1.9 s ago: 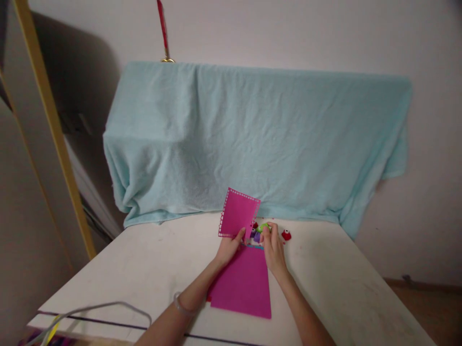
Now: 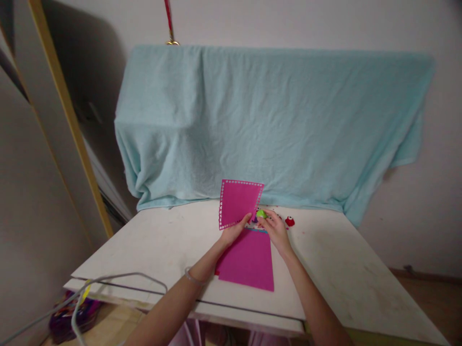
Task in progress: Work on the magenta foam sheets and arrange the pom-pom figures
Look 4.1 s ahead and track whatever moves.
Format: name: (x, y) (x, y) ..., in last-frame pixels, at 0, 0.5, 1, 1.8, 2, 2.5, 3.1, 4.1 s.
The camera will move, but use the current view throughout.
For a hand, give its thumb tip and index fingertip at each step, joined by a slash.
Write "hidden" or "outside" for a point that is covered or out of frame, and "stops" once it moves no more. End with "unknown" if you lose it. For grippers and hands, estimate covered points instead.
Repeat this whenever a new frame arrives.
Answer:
right hand: (261, 218)/(261, 212) (260, 218)/(260, 211) (258, 221)/(260, 212) (257, 222)/(259, 218) (257, 222)/(259, 218) (256, 223)/(257, 220) stops

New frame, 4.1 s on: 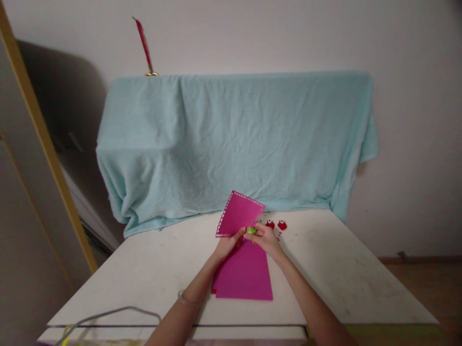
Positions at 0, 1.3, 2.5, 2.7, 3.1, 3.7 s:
magenta square sheet with punched border: (240, 213) (234, 211) stops
green one-eyed craft punch figure: (251, 231) (255, 228) (261, 229) (262, 229) (266, 231) (269, 233)
right hand: (247, 236)/(249, 232) (250, 229)/(251, 227) (260, 222)/(257, 226) (261, 222)/(258, 225) (266, 224)/(265, 227) (266, 222)/(265, 228)

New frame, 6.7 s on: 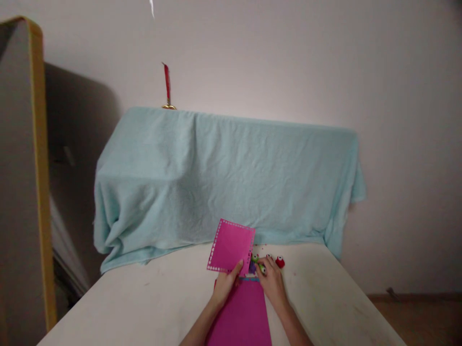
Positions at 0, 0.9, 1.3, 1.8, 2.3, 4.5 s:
purple one-eyed craft punch figure: (252, 268) (252, 268) (252, 268) (252, 268) (252, 266) (257, 258)
right hand: (258, 264)/(257, 265) (261, 271)/(256, 261) (264, 269)/(258, 259) (251, 269)/(257, 266) (253, 269)/(255, 265) (253, 262)/(259, 255)

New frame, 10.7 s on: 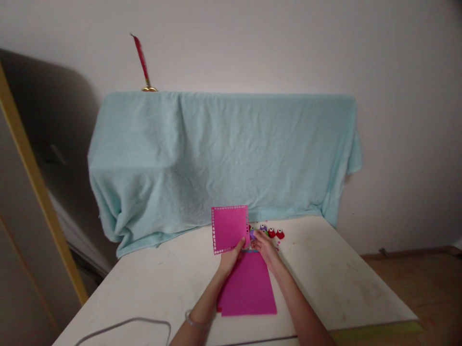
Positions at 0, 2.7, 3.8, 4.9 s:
right hand: (255, 232)/(255, 233) (249, 240)/(248, 238) (248, 240)/(248, 241) (247, 243)/(246, 241)

